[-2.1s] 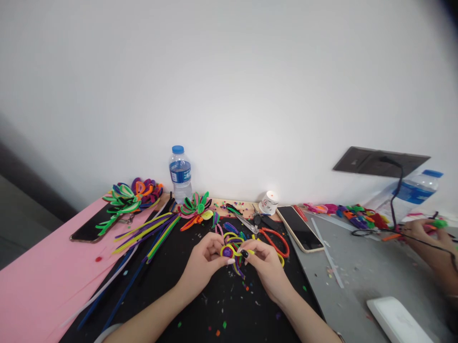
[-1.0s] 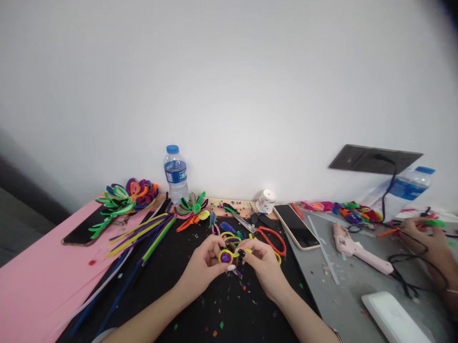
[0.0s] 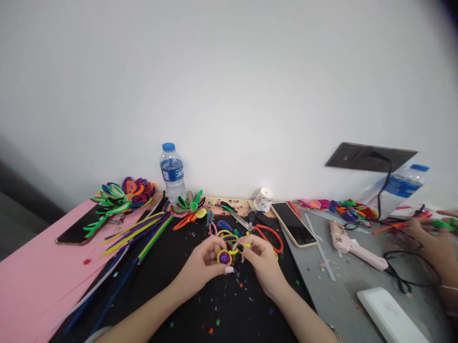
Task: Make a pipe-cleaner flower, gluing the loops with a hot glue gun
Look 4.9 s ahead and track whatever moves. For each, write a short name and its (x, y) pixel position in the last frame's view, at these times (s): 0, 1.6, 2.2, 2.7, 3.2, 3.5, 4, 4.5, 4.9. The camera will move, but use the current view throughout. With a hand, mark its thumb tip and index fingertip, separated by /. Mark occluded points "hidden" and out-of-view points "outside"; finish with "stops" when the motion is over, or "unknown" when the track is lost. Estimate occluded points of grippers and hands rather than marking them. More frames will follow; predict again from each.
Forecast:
yellow and purple pipe-cleaner coil: (225, 257) (231, 273) (226, 255) (224, 250) stops
pink hot glue gun: (349, 244) (349, 244) (349, 244) (318, 242) (286, 239) (266, 238) (260, 243) stops
left hand: (234, 270)/(226, 254) (235, 270)/(230, 266) (227, 252)/(224, 248) (225, 247)/(222, 241) (224, 247)/(221, 241) (224, 248)/(220, 244) (225, 251)/(221, 245) (223, 248)/(220, 243) (223, 247)/(220, 243)
right hand: (239, 246)/(240, 252) (238, 247)/(243, 253) (297, 229)/(293, 218) unknown

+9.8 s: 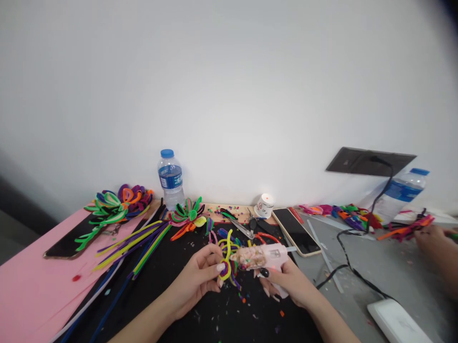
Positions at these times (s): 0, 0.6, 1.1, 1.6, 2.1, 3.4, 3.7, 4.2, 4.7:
yellow and purple pipe-cleaner coil: (225, 269) (224, 265) (224, 264) (223, 260) (223, 258) (225, 266) stops
left hand: (226, 264)/(222, 259) (225, 262)/(221, 256) (225, 260)/(221, 255) (223, 257)/(220, 250) (222, 255)/(220, 248) (225, 262)/(222, 257) (226, 262)/(221, 259) stops

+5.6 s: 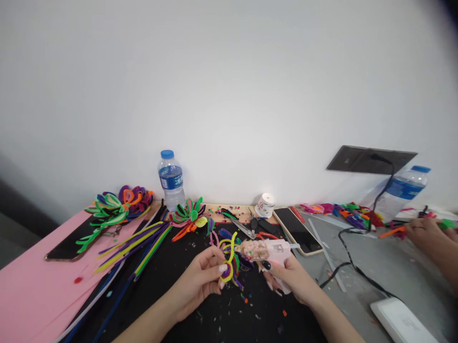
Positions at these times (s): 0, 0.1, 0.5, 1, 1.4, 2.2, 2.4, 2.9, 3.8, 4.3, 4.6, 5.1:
pink hot glue gun: (270, 252) (270, 251) (269, 252) (270, 251) (271, 250) (271, 250) (271, 250) (271, 250) (273, 248) (275, 246) (293, 232) (339, 235)
right hand: (264, 261)/(265, 269) (264, 261)/(265, 268) (264, 261)/(266, 270) (266, 260)/(266, 269) (265, 260)/(268, 271) (265, 260)/(267, 267) (266, 259)/(269, 272) (266, 259)/(268, 271) (265, 256)/(266, 264) (267, 253)/(266, 260) (281, 239)/(281, 250) (336, 243)/(342, 243)

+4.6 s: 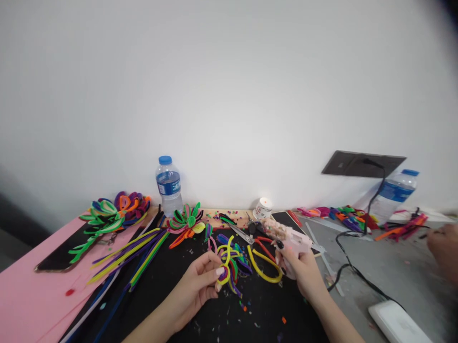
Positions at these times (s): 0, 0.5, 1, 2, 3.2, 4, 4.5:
yellow and purple pipe-cleaner coil: (224, 272) (225, 271) (226, 279) (230, 286) (221, 263) (218, 259) (218, 258)
pink hot glue gun: (291, 237) (336, 239) (342, 255) (342, 255) hidden hidden hidden
left hand: (225, 269)/(219, 268) (225, 268)/(220, 267) (227, 275)/(221, 274) (233, 283)/(226, 280) (220, 261)/(217, 258) (217, 260)/(214, 250) (218, 260)/(214, 249)
right hand: (280, 244)/(280, 255) (334, 247)/(339, 247) (291, 233)/(282, 235) (244, 248)/(243, 251) (239, 258)/(242, 266) (233, 261)/(235, 270) (230, 263)/(230, 271)

